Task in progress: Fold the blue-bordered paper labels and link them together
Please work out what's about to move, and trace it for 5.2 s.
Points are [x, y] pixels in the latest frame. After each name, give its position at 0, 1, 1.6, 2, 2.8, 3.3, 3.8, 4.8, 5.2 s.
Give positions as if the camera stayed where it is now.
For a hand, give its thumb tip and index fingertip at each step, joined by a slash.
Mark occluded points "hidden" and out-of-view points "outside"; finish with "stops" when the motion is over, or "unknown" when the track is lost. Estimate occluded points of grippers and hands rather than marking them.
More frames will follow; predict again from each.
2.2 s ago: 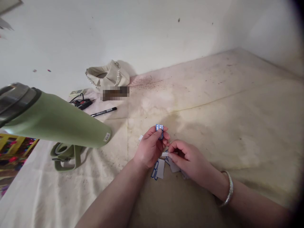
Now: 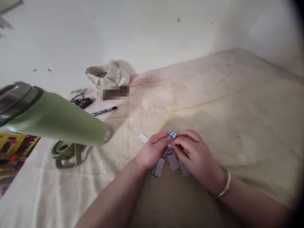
linked piece of folded blue-bordered labels: [173, 136] [165, 132] [173, 137] stops
left hand: [172, 136]/[173, 144] [169, 133]/[172, 133] [175, 141]/[178, 128] [177, 144]/[181, 131] [175, 141]/[183, 132] [175, 142]/[183, 133] stops
right hand: [175, 144]/[171, 146] [177, 143]/[173, 139] [176, 141]/[174, 138] [178, 142]/[174, 142] [177, 140]/[174, 136] [177, 140]/[174, 136] [176, 141]/[173, 138] stops

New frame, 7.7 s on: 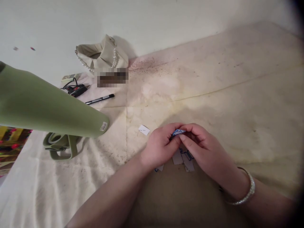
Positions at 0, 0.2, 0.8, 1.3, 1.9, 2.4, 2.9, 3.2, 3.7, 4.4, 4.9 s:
linked piece of folded blue-bordered labels: [178, 132] [178, 132] [178, 133] [178, 133] [178, 133] [179, 133] [179, 133] [178, 133] [178, 131] [159, 119] [159, 119]
blue-bordered paper label: [178, 158] [178, 158] [178, 158] [178, 158] [178, 158] [178, 158] [178, 158] [178, 158] [178, 158] [178, 158] [175, 151]
left hand: [180, 137]/[188, 128] [180, 137]/[188, 128] [180, 138]/[189, 128] [180, 137]/[189, 127] [180, 137]/[189, 128] [180, 137]/[189, 129] [181, 137]/[189, 129] [180, 137]/[189, 128] [181, 134]/[188, 127] [164, 120]/[171, 119] [165, 120]/[171, 119]
right hand: [179, 135]/[176, 131] [180, 136]/[177, 132] [180, 135]/[177, 132] [181, 135]/[177, 133] [181, 135]/[178, 133] [180, 135]/[177, 133] [180, 136]/[177, 133] [180, 136]/[177, 133] [182, 133]/[178, 131] [181, 139]/[178, 134] [176, 156]/[172, 147]

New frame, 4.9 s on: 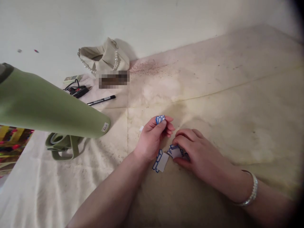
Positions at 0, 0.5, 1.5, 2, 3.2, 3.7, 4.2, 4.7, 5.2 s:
linked piece of folded blue-bordered labels: [160, 120] [162, 121] [164, 123] [172, 126] [174, 127] [175, 128] [174, 128] [167, 126] [164, 126]
blue-bordered paper label: [176, 152] [174, 149] [186, 135] [176, 134] [177, 133] [178, 135] [175, 141] hidden hidden
left hand: [166, 121]/[172, 120] [168, 123]/[173, 122] [170, 123]/[176, 123] [179, 128]/[185, 127] [179, 130]/[188, 126] [177, 127]/[188, 127] [178, 129]/[187, 127] [176, 128]/[180, 127] [168, 122]/[174, 128]
right hand: [177, 157]/[173, 147] [178, 146]/[178, 150] [194, 139]/[190, 137] [184, 143]/[177, 143] [184, 138]/[180, 137] [181, 140]/[176, 140] [180, 143]/[177, 139] [184, 138]/[181, 134] [178, 150]/[176, 143]

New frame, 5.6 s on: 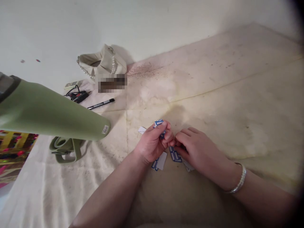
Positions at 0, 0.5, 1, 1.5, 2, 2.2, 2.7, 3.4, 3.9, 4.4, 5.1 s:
right hand: [175, 145]/[175, 146] [175, 151]/[173, 144] [173, 150]/[173, 145] [174, 152]/[173, 144] [175, 146]/[173, 144] [175, 145]/[173, 144] [175, 144]/[173, 144] [174, 146]/[173, 145] stops

